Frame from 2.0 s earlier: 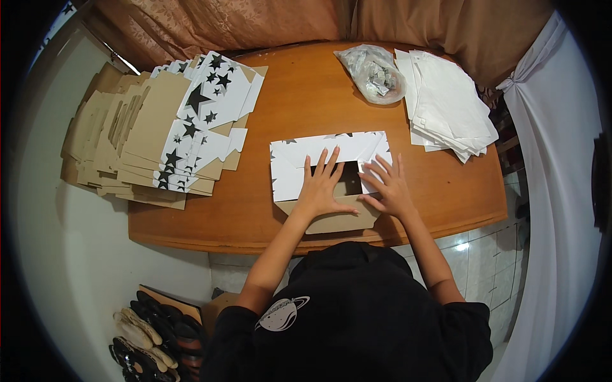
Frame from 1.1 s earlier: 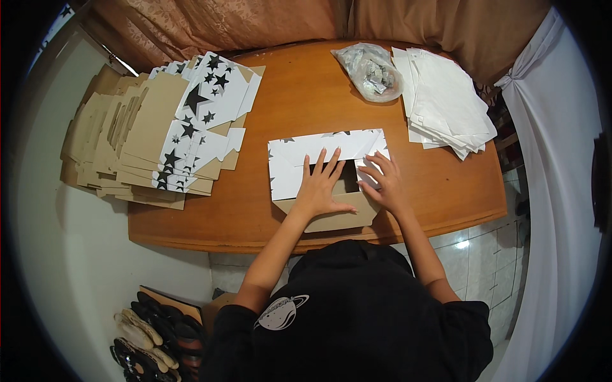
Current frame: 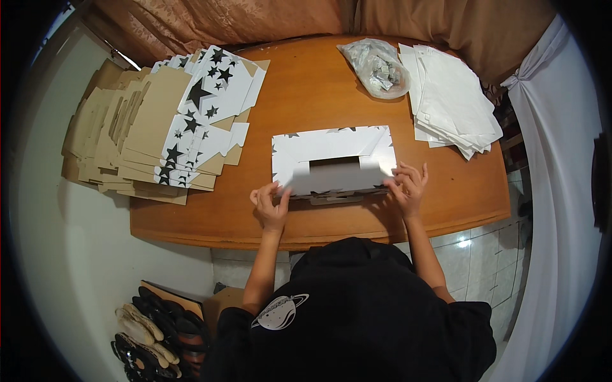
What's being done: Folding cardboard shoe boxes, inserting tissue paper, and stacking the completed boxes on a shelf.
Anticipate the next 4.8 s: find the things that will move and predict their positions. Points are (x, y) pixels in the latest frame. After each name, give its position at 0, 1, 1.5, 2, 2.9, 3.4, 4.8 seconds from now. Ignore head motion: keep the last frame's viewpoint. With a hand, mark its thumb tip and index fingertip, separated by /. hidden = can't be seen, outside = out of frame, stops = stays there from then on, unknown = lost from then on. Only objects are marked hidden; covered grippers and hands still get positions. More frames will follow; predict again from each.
star-patterned shoe box: (334, 164) (335, 163) (337, 163) (335, 155) (332, 135) (325, 132) (284, 137)
white tissue paper sheet: (457, 95) (457, 95) (457, 95) (457, 95) (457, 95) (457, 95) (477, 107)
left hand: (293, 193)/(283, 185) (309, 194)/(296, 177) (300, 208)/(265, 189) (296, 151)/(282, 129) (297, 172)/(280, 148) (332, 193)/(325, 169) (441, 145)/(439, 129)
right hand: (385, 184)/(392, 177) (379, 176)/(392, 150) (391, 197)/(402, 182) (386, 119)/(398, 108) (324, 210)/(319, 187) (372, 171)/(363, 165) (454, 153)/(456, 140)

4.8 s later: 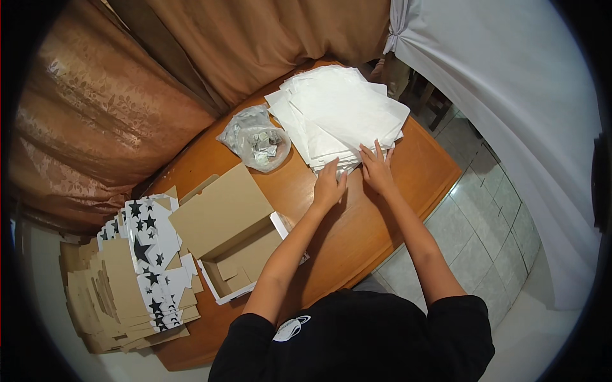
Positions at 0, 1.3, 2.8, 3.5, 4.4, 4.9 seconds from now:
white tissue paper sheet: (356, 115) (230, 242) (249, 253) (252, 250) (266, 247) (264, 251)
left hand: (346, 174)/(337, 159) (212, 255)/(207, 244) (262, 259)/(244, 240) (281, 286)/(285, 262) (286, 296)/(288, 263) (284, 301)/(286, 264)
right hand: (366, 166)/(361, 153) (279, 248)/(273, 236) (285, 253)/(255, 233) (289, 247)/(259, 240) (310, 259)/(286, 258) (309, 258)/(284, 256)

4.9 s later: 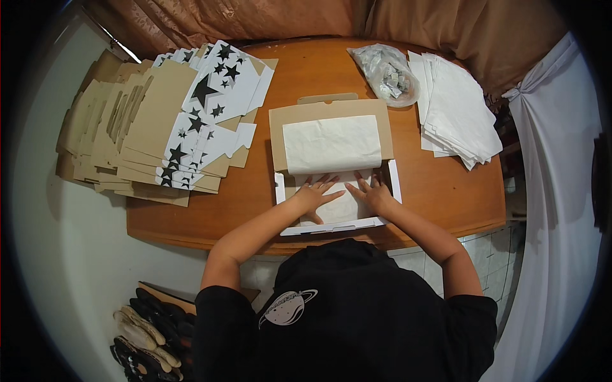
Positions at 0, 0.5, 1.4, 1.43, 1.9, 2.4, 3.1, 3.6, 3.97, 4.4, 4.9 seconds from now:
white tissue paper sheet: (335, 167) (338, 170) (339, 174) (339, 174) (339, 174) (339, 174) (339, 174) (339, 174) (336, 171) (340, 170) (346, 195)
small silica gel packet: hidden hidden hidden hidden hidden (402, 95) (342, 152) (316, 186) (316, 186) (316, 186) hidden
left hand: (317, 226)/(346, 193) (328, 181)/(326, 154) (388, 113)/(386, 102) (388, 112)/(385, 102) (387, 112)/(385, 101) (393, 112)/(388, 98) (338, 150)/(337, 143) (286, 160)/(272, 149) (288, 147)/(278, 140) (298, 157)/(292, 136) (288, 191)/(293, 180)
right hand: (367, 201)/(346, 185) (356, 169)/(359, 148) (394, 114)/(395, 104) (393, 112)/(394, 102) (391, 98)/(391, 98) (401, 94)/(406, 90) (353, 153)/(355, 140) (392, 154)/(394, 146) (381, 145)/(388, 133) (384, 154)/(383, 144) (398, 187)/(381, 186)

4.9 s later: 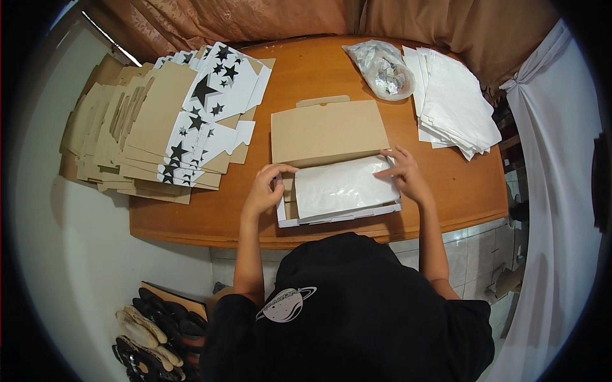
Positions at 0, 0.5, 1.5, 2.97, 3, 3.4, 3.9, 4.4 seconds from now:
star-patterned shoe box: (333, 162) (333, 162) (328, 146) (327, 170) (327, 170) (327, 167) (327, 158) (326, 158)
white tissue paper sheet: (344, 187) (340, 186) (332, 172) hidden hidden hidden hidden hidden
left hand: (286, 183)/(291, 173) (326, 209)/(323, 204) (273, 140)/(261, 130) (307, 203)/(270, 184) (307, 203)/(271, 185) (307, 200)/(279, 190) (317, 200)/(312, 193) (320, 200)/(315, 190)
right hand: (396, 177)/(379, 176) (385, 198)/(364, 194) (376, 142)/(385, 125) (365, 202)/(368, 181) (365, 202)/(368, 182) (358, 200)/(359, 180) (359, 188)/(359, 175) (359, 186)/(360, 173)

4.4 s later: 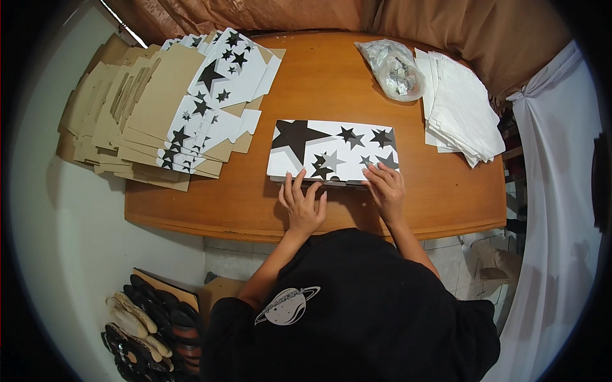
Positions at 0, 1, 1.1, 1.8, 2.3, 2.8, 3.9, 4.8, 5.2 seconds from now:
star-patterned shoe box: (333, 153) (334, 152) (334, 152) (334, 153) (333, 152) (336, 144) (320, 159) (131, 143) hidden
left hand: (323, 195)/(319, 185) (322, 190)/(317, 179) (322, 190)/(317, 180) (325, 188)/(320, 182) (321, 184)/(320, 173) (315, 135)/(316, 117) (332, 201)/(336, 197) (170, 212)/(174, 210) unknown
right hand: (365, 183)/(367, 171) (338, 187)/(340, 171) (337, 185)/(338, 169) (336, 183)/(337, 171) (338, 186)/(337, 170) (330, 160)/(325, 140) (383, 174)/(381, 148) (269, 145)/(264, 113) (102, 67)/outside

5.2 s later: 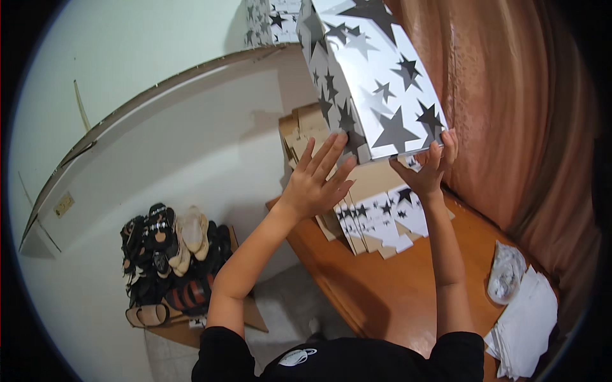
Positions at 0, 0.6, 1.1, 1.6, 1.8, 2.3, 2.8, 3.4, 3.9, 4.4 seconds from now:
star-patterned shoe box: (373, 81) outside outside outside outside outside outside hidden hidden hidden
flat star-patterned box blank: (382, 196) (382, 196) (382, 196) (382, 196) (382, 196) (382, 196) (382, 196) (382, 196) (387, 200) (392, 205)
left hand: (349, 183)/(355, 157) (280, 13)/outside outside outside outside outside outside (335, 105)/(332, 87) (356, 227)/(358, 211) (376, 222)/(370, 202)
right hand: (394, 154)/(429, 142) outside outside outside outside outside (299, 10)/outside (334, 113)/(332, 98) (362, 240)/(370, 227) (365, 246)/(378, 235)

